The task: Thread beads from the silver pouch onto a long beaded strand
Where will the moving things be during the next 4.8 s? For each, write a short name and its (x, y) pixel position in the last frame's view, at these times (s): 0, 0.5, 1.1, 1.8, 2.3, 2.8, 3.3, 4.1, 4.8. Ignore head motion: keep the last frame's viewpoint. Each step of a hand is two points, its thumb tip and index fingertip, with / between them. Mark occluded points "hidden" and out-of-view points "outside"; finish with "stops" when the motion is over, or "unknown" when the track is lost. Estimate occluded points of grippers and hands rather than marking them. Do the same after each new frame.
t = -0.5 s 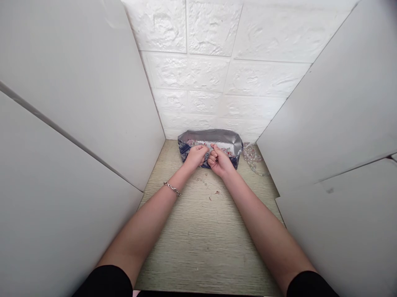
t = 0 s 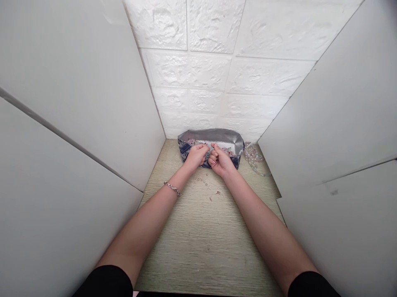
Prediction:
right hand: (214, 144)/(213, 145) (213, 144)/(211, 146) (213, 144)/(210, 143) (214, 150)/(214, 143) (216, 149)/(217, 145) (213, 150)/(216, 144) (217, 147)/(215, 144) (219, 143)/(218, 151) (215, 150)/(216, 147)

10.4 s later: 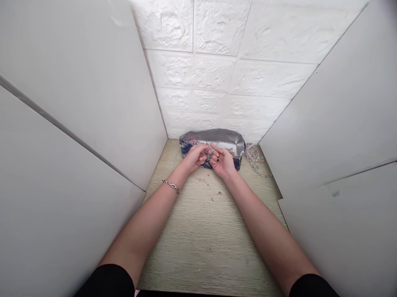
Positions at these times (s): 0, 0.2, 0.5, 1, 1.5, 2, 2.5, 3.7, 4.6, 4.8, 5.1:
right hand: (216, 150)/(213, 145) (215, 152)/(216, 147) (219, 146)/(219, 153) (219, 143)/(217, 148) (221, 143)/(215, 146) (218, 143)/(213, 147) (217, 144)/(213, 146) (216, 145)/(213, 146) (215, 145)/(213, 148) stops

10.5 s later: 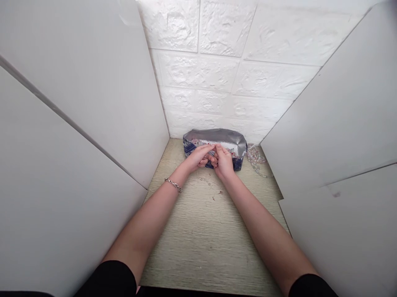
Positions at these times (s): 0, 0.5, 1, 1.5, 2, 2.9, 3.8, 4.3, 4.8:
right hand: (218, 144)/(214, 148) (216, 155)/(219, 146) (223, 146)/(218, 144) (221, 145)/(221, 150) stops

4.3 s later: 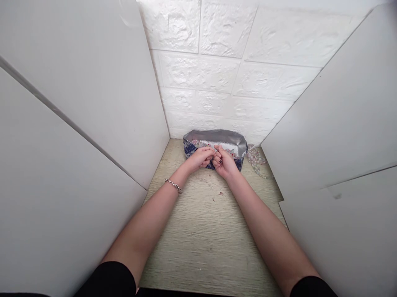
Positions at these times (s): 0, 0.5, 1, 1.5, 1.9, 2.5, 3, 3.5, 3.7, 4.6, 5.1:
left hand: (216, 153)/(216, 156) (216, 153)/(215, 156) (216, 152)/(214, 155) (216, 152)/(213, 155) (214, 149)/(214, 153) (215, 150)/(214, 153) (211, 146)/(209, 150) (212, 148)/(209, 151) (213, 149)/(210, 151) (215, 152)/(211, 154) (217, 152)/(214, 155)

